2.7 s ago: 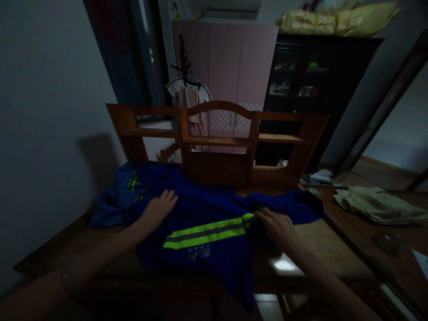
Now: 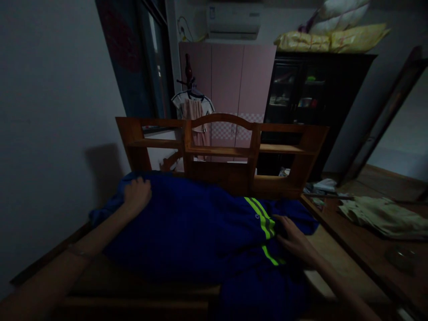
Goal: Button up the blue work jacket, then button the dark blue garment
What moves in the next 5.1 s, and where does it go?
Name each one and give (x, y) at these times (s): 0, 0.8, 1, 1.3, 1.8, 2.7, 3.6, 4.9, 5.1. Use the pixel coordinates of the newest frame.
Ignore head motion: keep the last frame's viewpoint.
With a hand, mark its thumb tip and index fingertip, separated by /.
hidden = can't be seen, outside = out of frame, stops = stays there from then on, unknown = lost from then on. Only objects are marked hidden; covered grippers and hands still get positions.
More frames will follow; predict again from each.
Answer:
dark blue work coat with reflective stripes: (211, 234) (206, 227) (207, 221) (207, 220) (206, 225) stops
left hand: (162, 186)/(159, 184) (240, 213)/(243, 210) (243, 213)/(242, 209) (244, 211)/(242, 207) (245, 212)/(244, 208) (245, 212)/(246, 211) (245, 213)/(244, 211) (245, 209)/(245, 208) (245, 208)/(245, 208)
right hand: (279, 232)/(273, 217) (254, 210)/(251, 205) (250, 213)/(249, 209) (249, 210)/(249, 208) (250, 212)/(249, 210) (250, 210)/(249, 210) (249, 213)/(250, 212) (247, 212)/(245, 207) (247, 212)/(244, 207)

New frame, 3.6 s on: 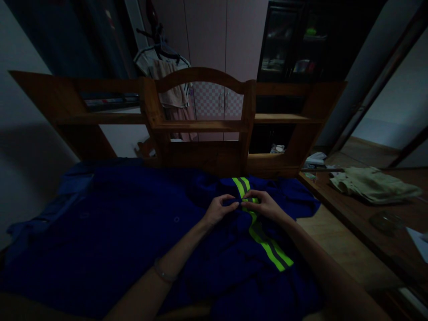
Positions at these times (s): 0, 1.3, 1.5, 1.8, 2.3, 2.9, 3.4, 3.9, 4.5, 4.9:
dark blue work coat with reflective stripes: (187, 227) (188, 229) (188, 228) (188, 228) (188, 229) (187, 226) (214, 237) stops
left hand: (239, 204)/(238, 201) (238, 199)/(238, 198) (238, 199)/(238, 198) (237, 198)/(239, 196) (238, 200)/(239, 198) (239, 204)/(237, 196) (229, 205)/(226, 198) (228, 206)/(224, 204) (231, 216)/(230, 212) (231, 215)/(231, 212)
right hand: (244, 204)/(244, 201) (241, 203)/(238, 195) (241, 203)/(237, 196) (242, 201)/(240, 195) (242, 202)/(242, 197) (251, 192)/(251, 190) (268, 184)/(269, 181) (238, 205)/(235, 192) (235, 216)/(234, 211) (234, 216)/(234, 212)

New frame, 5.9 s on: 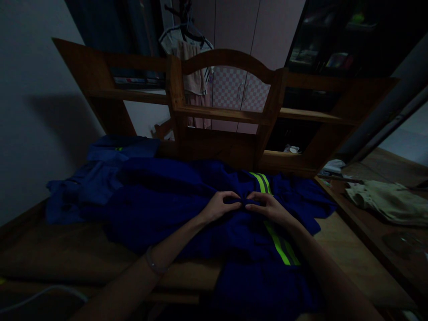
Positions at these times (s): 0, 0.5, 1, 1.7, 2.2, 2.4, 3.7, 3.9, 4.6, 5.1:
dark blue work coat with reflective stripes: (223, 228) (223, 228) (223, 228) (223, 229) (224, 231) (225, 231) (230, 221) stops
left hand: (242, 204)/(243, 201) (242, 202)/(242, 199) (241, 202)/(241, 200) (240, 202)/(240, 201) (242, 202)/(242, 199) (242, 202)/(242, 200) (233, 196)/(230, 194) (232, 201)/(230, 191) (233, 200)/(233, 199) (239, 200)/(239, 196)
right hand: (249, 207)/(247, 204) (247, 205)/(248, 203) (246, 204)/(247, 201) (244, 205)/(246, 202) (245, 203)/(245, 198) (245, 203)/(245, 198) (271, 187)/(271, 188) (269, 188)/(268, 188) (252, 203)/(244, 190) (246, 206)/(243, 198)

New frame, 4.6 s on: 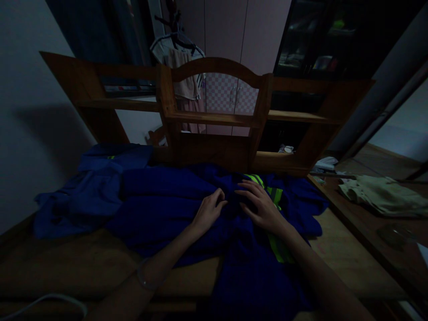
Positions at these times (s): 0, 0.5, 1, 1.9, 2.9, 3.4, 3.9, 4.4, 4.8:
left hand: (227, 202)/(227, 202) (233, 203)/(233, 199) (233, 204)/(236, 202) (232, 202)/(234, 200) stops
right hand: (245, 205)/(237, 193) (240, 208)/(237, 201) (241, 208)/(242, 207) (242, 208)/(240, 205) (240, 208)/(237, 204) stops

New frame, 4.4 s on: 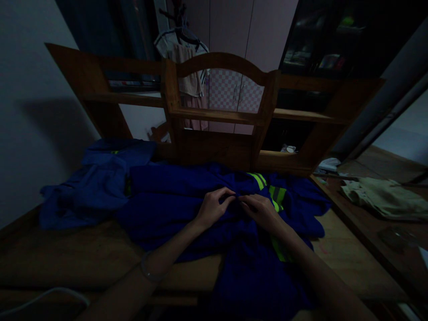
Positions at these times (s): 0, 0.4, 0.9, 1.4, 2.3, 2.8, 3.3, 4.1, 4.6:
left hand: (234, 197)/(237, 195) (232, 196)/(236, 195) (232, 198)/(235, 197) (232, 198)/(236, 197) (230, 196)/(237, 187) (230, 196)/(237, 185) (230, 195)/(236, 181) (230, 194)/(232, 177) (235, 199)/(235, 185)
right hand: (243, 204)/(238, 201) (243, 204)/(238, 201) (241, 207)/(245, 207) (241, 206)/(246, 207) (243, 203)/(247, 205) (242, 203)/(248, 206) (242, 203)/(247, 206) (241, 206)/(248, 206) (248, 204)/(252, 210)

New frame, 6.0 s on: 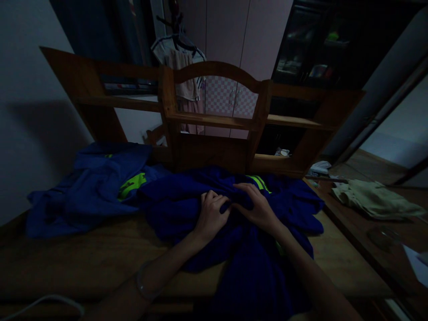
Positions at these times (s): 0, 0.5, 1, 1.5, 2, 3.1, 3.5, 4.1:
right hand: (240, 202)/(238, 187) (237, 207)/(236, 205) stops

